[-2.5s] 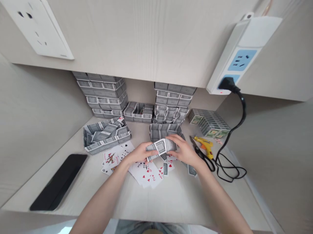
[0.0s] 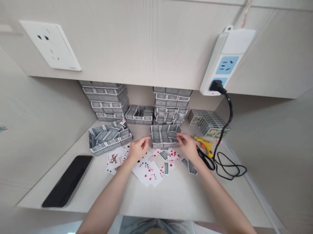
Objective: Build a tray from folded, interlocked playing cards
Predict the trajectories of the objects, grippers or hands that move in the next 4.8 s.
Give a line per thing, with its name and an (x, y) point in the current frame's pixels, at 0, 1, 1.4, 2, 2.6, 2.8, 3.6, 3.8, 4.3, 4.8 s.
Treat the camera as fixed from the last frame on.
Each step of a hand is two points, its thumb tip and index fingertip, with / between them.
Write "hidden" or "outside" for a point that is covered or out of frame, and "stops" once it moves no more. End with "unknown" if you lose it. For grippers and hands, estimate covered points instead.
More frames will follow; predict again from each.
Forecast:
short interlocked gray card strip: hidden (170, 132) (167, 138) (165, 143) (162, 146) (162, 146) (161, 147) (162, 147) (176, 134) (174, 134)
folded card with black pips: hidden hidden (146, 144) (155, 141) (153, 141) (153, 142) hidden hidden hidden hidden
left hand: (148, 142)/(150, 140) (147, 161)/(147, 146) (149, 148)/(146, 143) (150, 145)/(158, 138) (148, 145)/(156, 136) (149, 146)/(157, 137) (152, 154)/(159, 137) (153, 155)/(162, 139) (159, 139)/(161, 136) (160, 138)/(161, 132)
right hand: (179, 139)/(176, 135) (171, 138)/(171, 131) (166, 146)/(168, 134) (165, 153)/(167, 138) (162, 154)/(164, 140) (162, 154)/(164, 139) (162, 156)/(163, 141) (163, 155)/(164, 140) (178, 141)/(182, 133) (176, 142)/(179, 134)

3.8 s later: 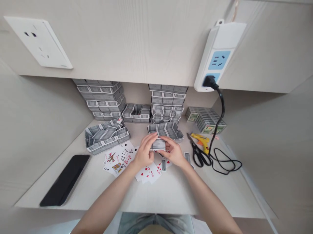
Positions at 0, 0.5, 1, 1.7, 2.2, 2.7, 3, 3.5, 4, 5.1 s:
short interlocked gray card strip: (158, 144) (172, 132) (171, 132) (165, 134) (159, 142) (158, 142) (154, 136) hidden hidden hidden
folded gray card piece: hidden hidden hidden (150, 135) (147, 140) (150, 142) (146, 137) hidden hidden hidden
left hand: (150, 152)/(158, 137) (156, 137)/(159, 134) (157, 136)/(158, 130) (147, 127)/(151, 135) (144, 131)/(146, 140) (148, 134)/(150, 142) (144, 135)/(144, 136) (137, 135)/(139, 130) (145, 139)/(149, 138) (154, 145)/(153, 145)
right hand: (159, 152)/(160, 138) (175, 138)/(179, 130) (173, 139)/(176, 132) (169, 143)/(173, 134) (161, 150)/(164, 139) (161, 151)/(163, 140) (164, 147)/(169, 133) (166, 145)/(165, 140) (140, 180)/(139, 160) (148, 165)/(147, 166)

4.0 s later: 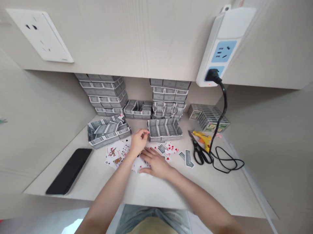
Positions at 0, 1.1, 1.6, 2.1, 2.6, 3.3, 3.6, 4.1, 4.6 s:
small gray playing-card tray: (164, 129) (165, 129) (156, 117) (164, 133) stops
folded card with red-pip tab: (120, 118) (120, 118) (120, 118) (120, 118) (121, 117) (138, 116) (162, 134) (162, 139) (169, 136)
left hand: (146, 135)/(150, 134) (154, 142)/(153, 142) (145, 131)/(143, 134) (144, 130)/(145, 131) (121, 121)/(119, 117) (134, 114)/(131, 114) (160, 132)/(157, 132) (159, 138)/(158, 139) (120, 132)/(115, 123)
right hand: (139, 175)/(139, 155) (148, 161)/(146, 162) (148, 161)/(146, 162) (156, 148)/(156, 139) (159, 146)/(157, 141) (159, 146)/(157, 140) (160, 144)/(164, 131) (165, 141)/(163, 138) (170, 138)/(171, 134)

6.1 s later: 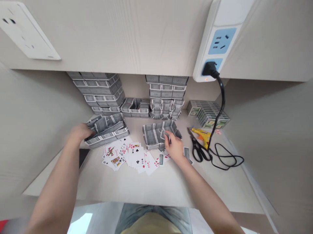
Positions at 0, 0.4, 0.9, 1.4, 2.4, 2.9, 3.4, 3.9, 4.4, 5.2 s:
small gray playing-card tray: (161, 135) (161, 132) (164, 128) stops
large playing-card tray holding folded strips: hidden (104, 128) (135, 163) (146, 171) (145, 174) stops
bunch of interlocked gray card strips: hidden hidden hidden (149, 163) (156, 169) (157, 171) (156, 170) (153, 172) (149, 175) (145, 182)
right hand: (166, 137)/(166, 132) (166, 133)/(167, 126) (170, 132)/(167, 126) (176, 131)/(173, 125) (166, 159)/(164, 160) (173, 125)/(172, 117) (170, 154)/(165, 147) (172, 178)/(166, 174) (169, 172)/(165, 170) (167, 175)/(161, 174)

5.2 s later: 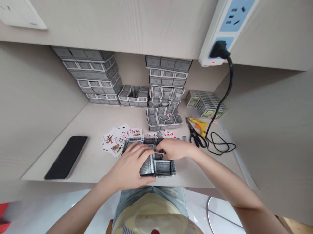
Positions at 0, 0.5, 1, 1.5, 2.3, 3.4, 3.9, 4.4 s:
folded face card: hidden (159, 155) (158, 159) (158, 159) (153, 151) (166, 107) hidden hidden
left hand: (154, 180)/(156, 156) (155, 180)/(154, 159) (155, 178)/(155, 157) (153, 178)/(154, 157) (154, 174)/(153, 158) (155, 173)/(153, 157) stops
right hand: (167, 159)/(160, 159) (166, 164)/(158, 153) (161, 161)/(155, 155) (165, 165)/(154, 156) (158, 149)/(152, 149) (163, 133)/(157, 132) (159, 157)/(158, 157) (168, 113)/(165, 107)

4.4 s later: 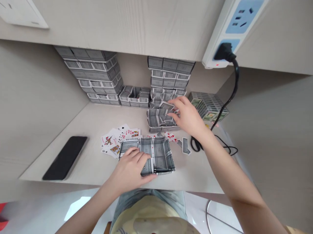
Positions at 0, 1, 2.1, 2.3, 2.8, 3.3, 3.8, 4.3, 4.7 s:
bunch of long gray card strips: (163, 170) (150, 148) (163, 141) (168, 139) (175, 132) (159, 143) (152, 151) hidden hidden
bunch of interlocked gray card strips: (146, 166) (144, 167) (127, 156) (130, 157) (155, 143) (144, 152) hidden hidden hidden
left hand: (155, 174)/(151, 161) (154, 179)/(150, 161) (115, 150)/(122, 139) (121, 149)/(125, 138) (150, 153)/(148, 134) (133, 143)/(133, 136) (149, 170)/(156, 160) (150, 163)/(152, 158) (147, 161)/(151, 162)
right hand: (169, 116)/(166, 109) (156, 148)/(157, 148) (174, 136)/(171, 134) (181, 134)/(177, 133) (193, 127)/(189, 125) (173, 137)/(172, 134) (157, 151)/(157, 150) (160, 164)/(159, 158) (160, 154)/(158, 153)

